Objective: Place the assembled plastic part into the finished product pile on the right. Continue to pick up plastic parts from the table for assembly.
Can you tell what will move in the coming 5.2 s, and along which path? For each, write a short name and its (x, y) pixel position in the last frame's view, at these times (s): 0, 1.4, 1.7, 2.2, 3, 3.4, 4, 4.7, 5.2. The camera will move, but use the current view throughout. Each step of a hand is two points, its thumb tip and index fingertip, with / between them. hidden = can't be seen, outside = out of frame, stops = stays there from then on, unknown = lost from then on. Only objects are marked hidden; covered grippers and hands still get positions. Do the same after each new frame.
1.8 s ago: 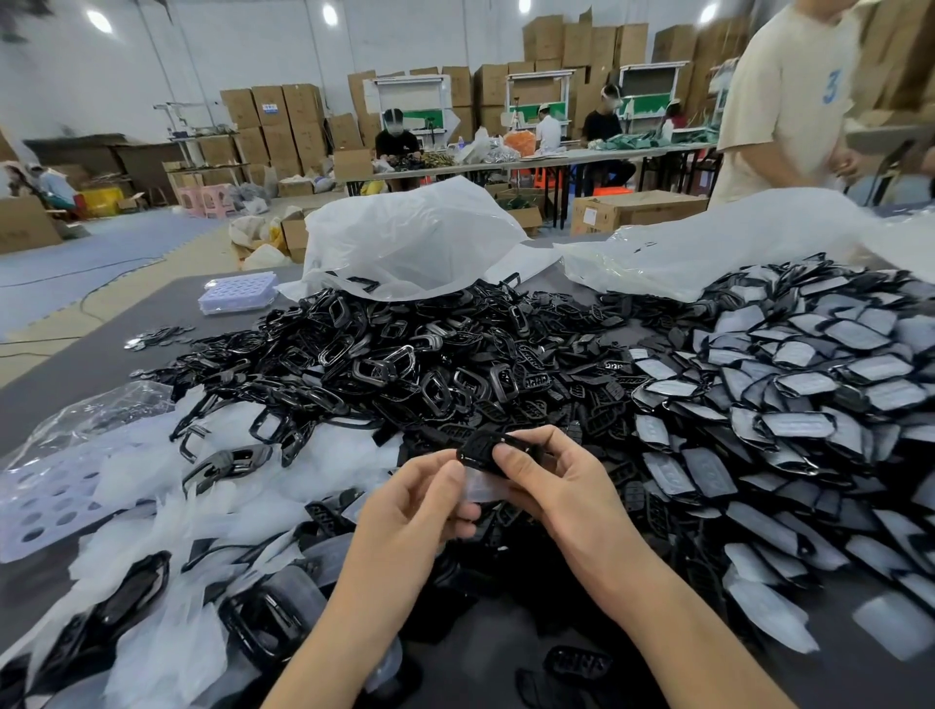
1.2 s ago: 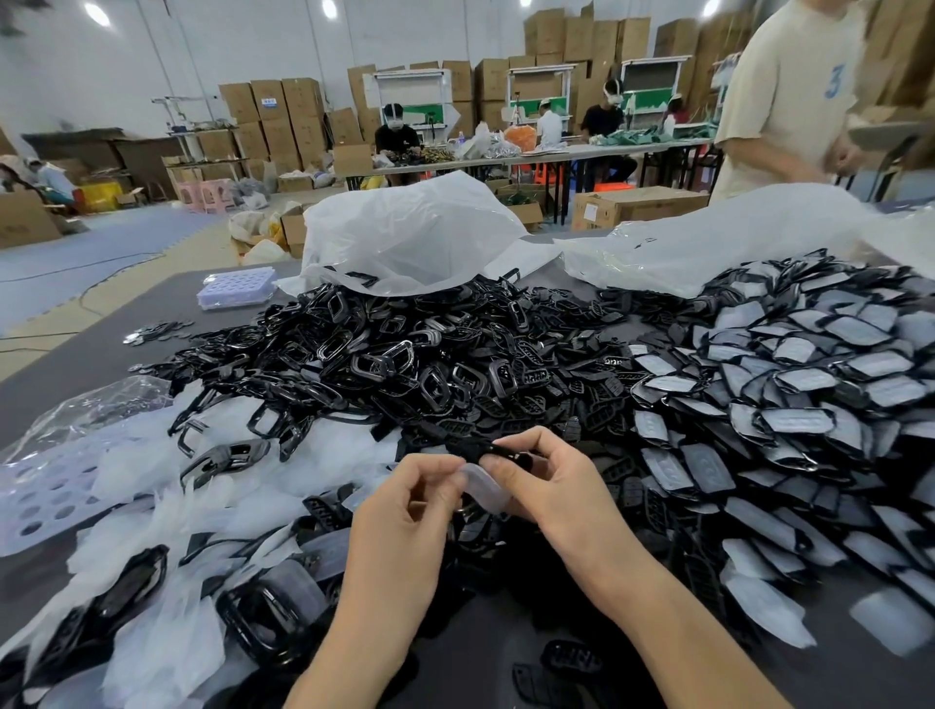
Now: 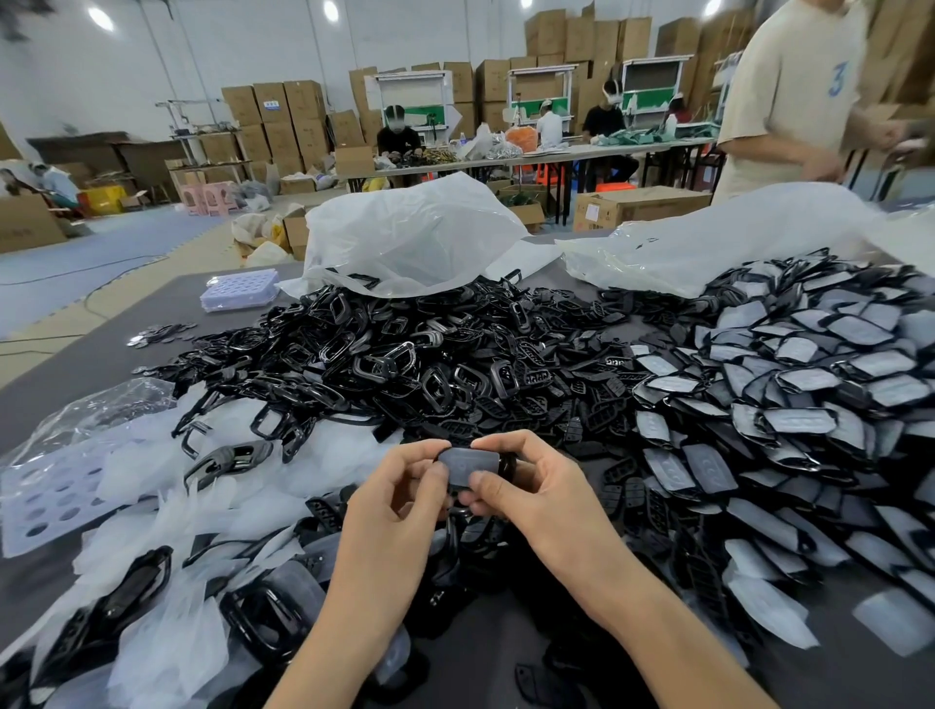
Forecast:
black key fob shell: (482, 466) (492, 490) (522, 484) (521, 472) (635, 362) hidden hidden hidden hidden
translucent plastic cover: (470, 466) (489, 493) (522, 487) (519, 472) (635, 364) hidden hidden hidden hidden
black key fob frame: hidden hidden hidden hidden (508, 460) (508, 460) (515, 443) (510, 429) (518, 427)
black button insert: hidden hidden hidden hidden hidden hidden hidden (463, 456) (430, 454)
left hand: (439, 466)/(455, 448) (463, 482)/(500, 458) (481, 506)/(511, 454) (477, 482)/(494, 457) (448, 482)/(456, 440) (470, 503)/(476, 466) (441, 509)/(465, 493) (462, 479)/(468, 462) (419, 460)/(426, 453)
right hand: (468, 476)/(468, 449) (474, 477)/(486, 475) (498, 452)/(525, 464) (497, 445)/(527, 459) (629, 387)/(644, 349) (565, 417)/(586, 365) (536, 438)/(528, 440) (540, 430)/(535, 431) (533, 434)/(523, 425)

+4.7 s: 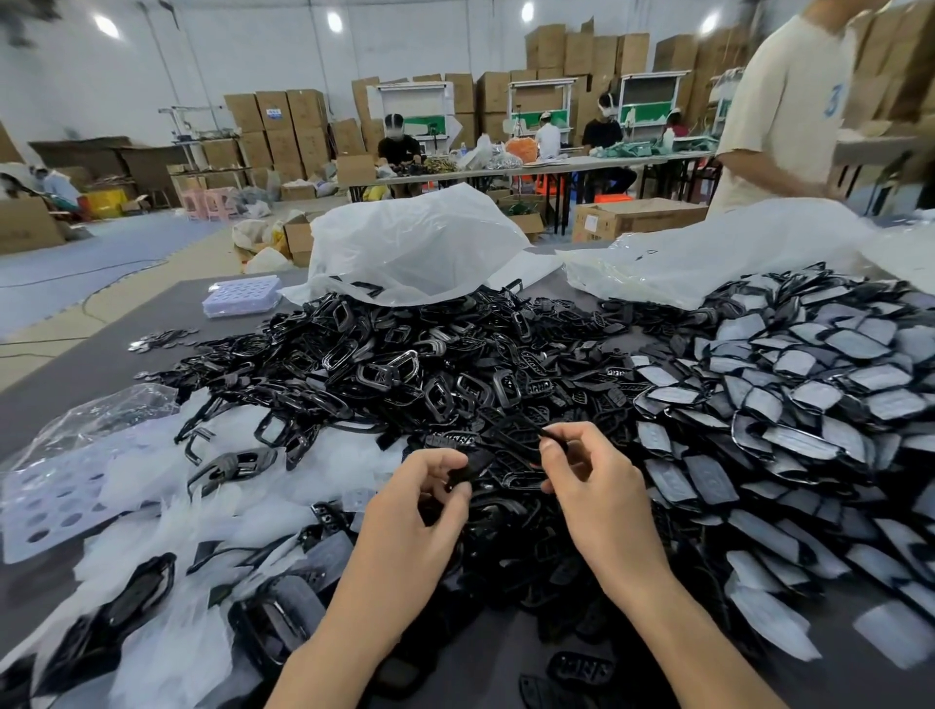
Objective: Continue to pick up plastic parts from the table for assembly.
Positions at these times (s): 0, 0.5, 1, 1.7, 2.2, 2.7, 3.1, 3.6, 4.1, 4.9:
black key fob frame: (514, 439) (523, 437) (514, 449) (474, 476) (485, 477) (511, 456) (476, 470) (494, 448) stops
black button insert: (467, 465) (435, 463) (430, 454) (468, 478) (476, 478) (501, 456) (469, 470) (492, 448) stops
translucent plastic cover: hidden hidden hidden hidden hidden hidden (458, 504) (486, 483) (490, 475) (494, 486)
left hand: (466, 488)/(472, 471) (423, 468)/(431, 462) (416, 453)/(423, 419) (461, 472)/(460, 459) (417, 450)/(425, 438) (364, 462)/(383, 446) (443, 460)/(455, 438) (481, 506)/(481, 472) (479, 512)/(493, 481) (466, 477)/(479, 463)
right hand: (543, 440)/(538, 440) (536, 443)/(527, 435) (528, 443)/(525, 420) (488, 463)/(480, 455) (491, 468)/(491, 457) (515, 451)/(513, 442) (479, 459)/(474, 448) (510, 450)/(501, 435) stops

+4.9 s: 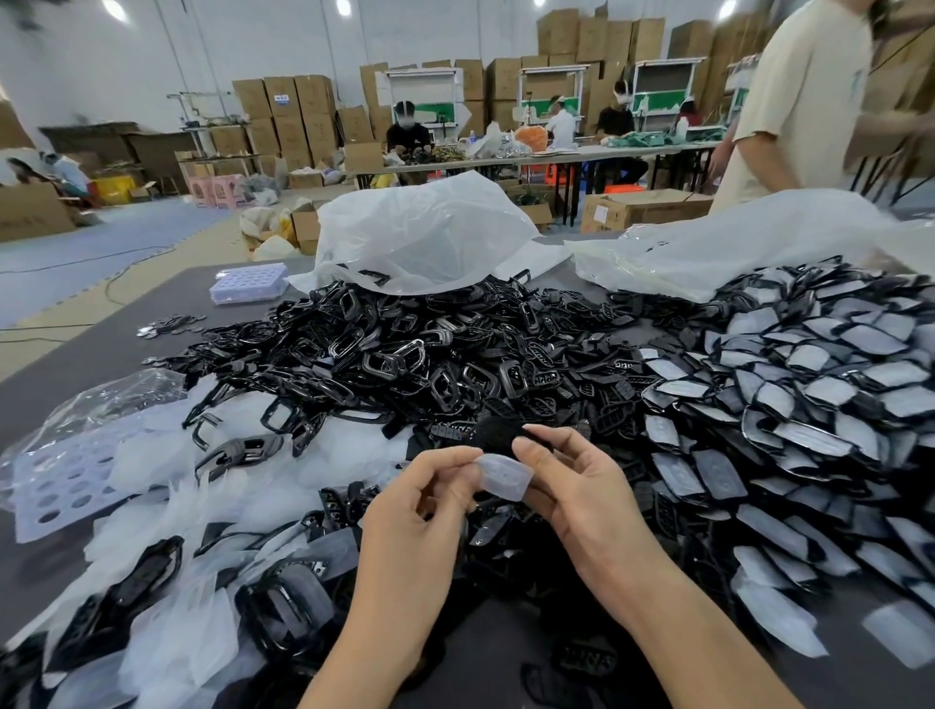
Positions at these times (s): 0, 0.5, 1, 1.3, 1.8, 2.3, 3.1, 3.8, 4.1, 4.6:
black key fob frame: (508, 437) (491, 455) (486, 461) (487, 459) (490, 463) (497, 484) (505, 507) (537, 477) (525, 488) (494, 462)
translucent plastic cover: (501, 477) (468, 468) (478, 462) (479, 460) (484, 466) (494, 487) (504, 510) (537, 478) (524, 489) (489, 464)
left hand: (473, 467)/(486, 453) (449, 459)/(450, 460) (451, 461)/(468, 452) (455, 466)/(473, 455) (464, 470)/(483, 460) (475, 479)/(505, 447) (475, 486)/(503, 454) (520, 537)/(560, 502) (478, 477)/(491, 456) (463, 470)/(474, 469)
right hand: (517, 445)/(514, 430) (477, 455)/(478, 449) (489, 457)/(482, 445) (499, 446)/(485, 437) (497, 452)/(484, 443) (483, 469)/(488, 461) (484, 484)/(501, 481) (518, 447)/(552, 464) (501, 453)/(532, 469) (498, 453)/(483, 440)

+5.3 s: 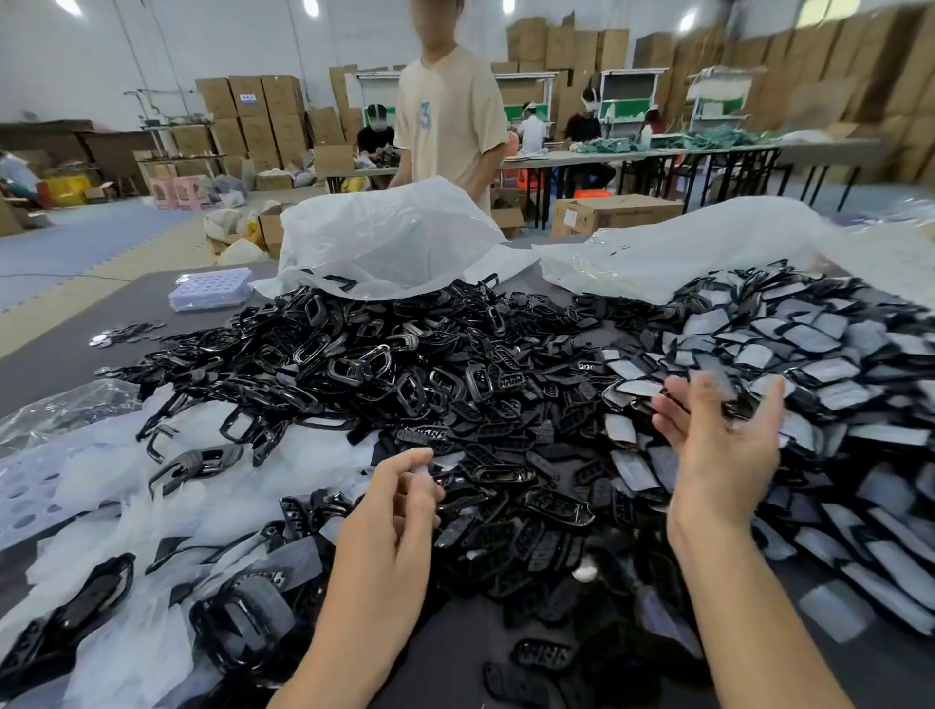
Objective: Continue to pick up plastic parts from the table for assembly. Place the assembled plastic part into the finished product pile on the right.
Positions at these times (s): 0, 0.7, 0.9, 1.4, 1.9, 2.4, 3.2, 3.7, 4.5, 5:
black key fob frame: hidden hidden (424, 495) (382, 470) (418, 481) (420, 489) (439, 474) (505, 453) (494, 451) (472, 455)
black button insert: hidden hidden hidden hidden hidden hidden (421, 477) (400, 447) (426, 458) (449, 475)
left hand: (426, 486)/(440, 456) (435, 497)/(418, 479) (441, 503)/(432, 485) (410, 465)/(408, 434) (423, 488)/(427, 432) (439, 485)/(435, 465) (434, 488)/(441, 475) (378, 450)/(388, 446) (416, 466)/(414, 434) (441, 490)/(451, 446)
right hand: (708, 374)/(767, 369) (474, 484)/(477, 451) (473, 485)/(477, 448) (459, 460)/(454, 421) (445, 490)/(435, 477) (452, 475)/(448, 477) (459, 470)/(448, 473) (512, 426)/(497, 438) (476, 463)/(456, 448) (479, 460)/(466, 439)

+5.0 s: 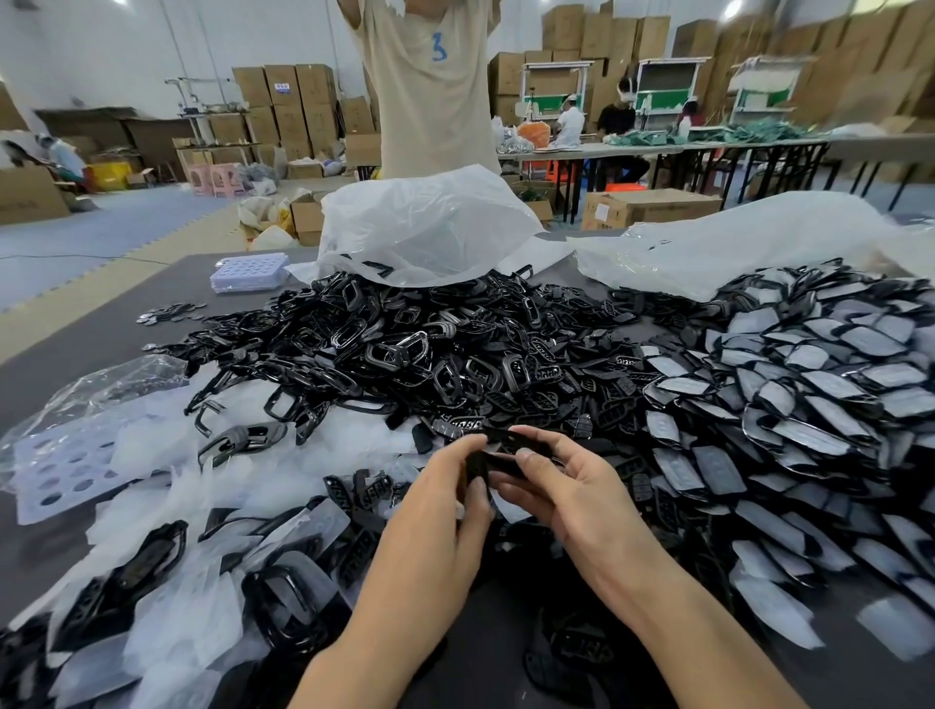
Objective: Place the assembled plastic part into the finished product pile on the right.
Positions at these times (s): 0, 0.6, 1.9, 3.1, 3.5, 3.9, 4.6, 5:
black key fob frame: (514, 446) (503, 462) (526, 444) (535, 432) (505, 452) (478, 463) (503, 458) (515, 474)
black button insert: (492, 465) (491, 463) (516, 444) (528, 432) (495, 448) hidden hidden hidden
translucent plastic cover: (454, 498) (454, 498) (454, 498) (498, 479) (494, 477) (475, 467) (497, 462) (511, 476)
left hand: (487, 479)/(498, 435) (461, 452)/(462, 446) (452, 467)/(455, 448) (477, 468)/(495, 461) (476, 463)/(478, 463) (463, 457)/(454, 444) (475, 464)/(486, 455) (486, 476)/(505, 458)
right hand: (521, 452)/(508, 430) (518, 449)/(510, 442) (527, 441)/(524, 427) (533, 433)/(531, 419) (493, 457)/(500, 446) (500, 444)/(479, 443) (512, 445)/(494, 437) (496, 462)/(491, 452)

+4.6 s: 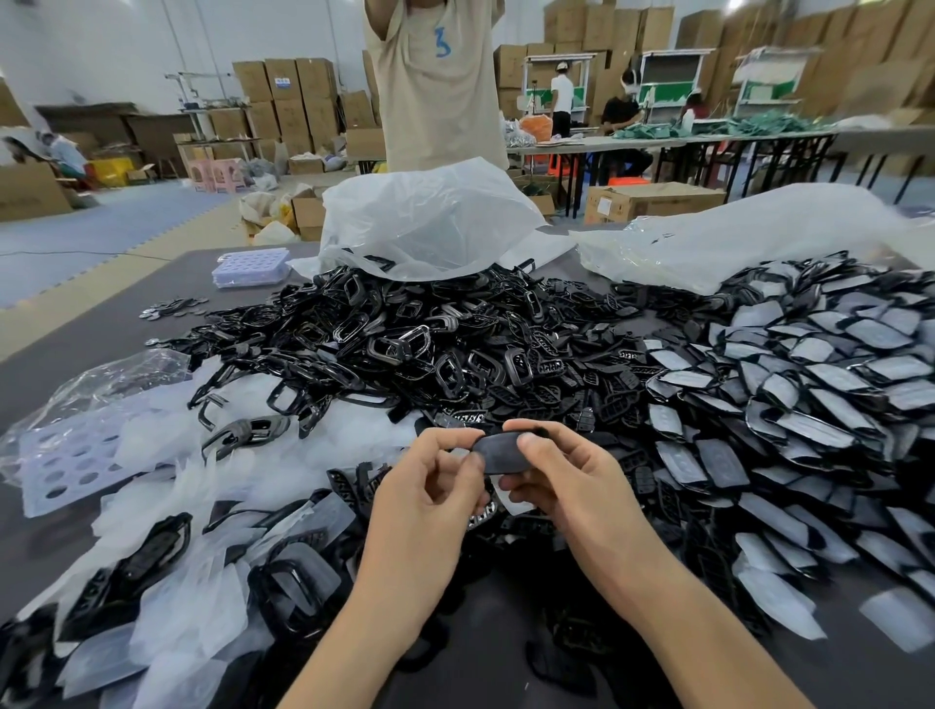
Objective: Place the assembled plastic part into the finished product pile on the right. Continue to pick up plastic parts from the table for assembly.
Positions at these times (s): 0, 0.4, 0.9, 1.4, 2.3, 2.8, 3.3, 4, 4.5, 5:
black key fob frame: (507, 450) (519, 466) (537, 479) (549, 461) (536, 486) (534, 487) (506, 454) (739, 359) hidden hidden
translucent plastic cover: (501, 453) (515, 467) (536, 481) (549, 462) (535, 487) (533, 489) (498, 456) (739, 360) hidden hidden
left hand: (479, 456)/(490, 447) (490, 468)/(509, 450) (505, 472)/(521, 444) (547, 532)/(587, 486) (481, 486)/(513, 468) (488, 492)/(518, 475) (476, 455)/(489, 448) (475, 464)/(488, 435) (464, 485)/(438, 466) (469, 494)/(490, 459)
right hand: (516, 438)/(497, 429) (500, 454)/(495, 444) (513, 452)/(540, 463) (535, 436)/(566, 449) (515, 456)/(545, 467) (514, 460)/(536, 468) (503, 442)/(493, 428) (756, 366)/(801, 350) (509, 472)/(510, 426) (530, 461)/(539, 425)

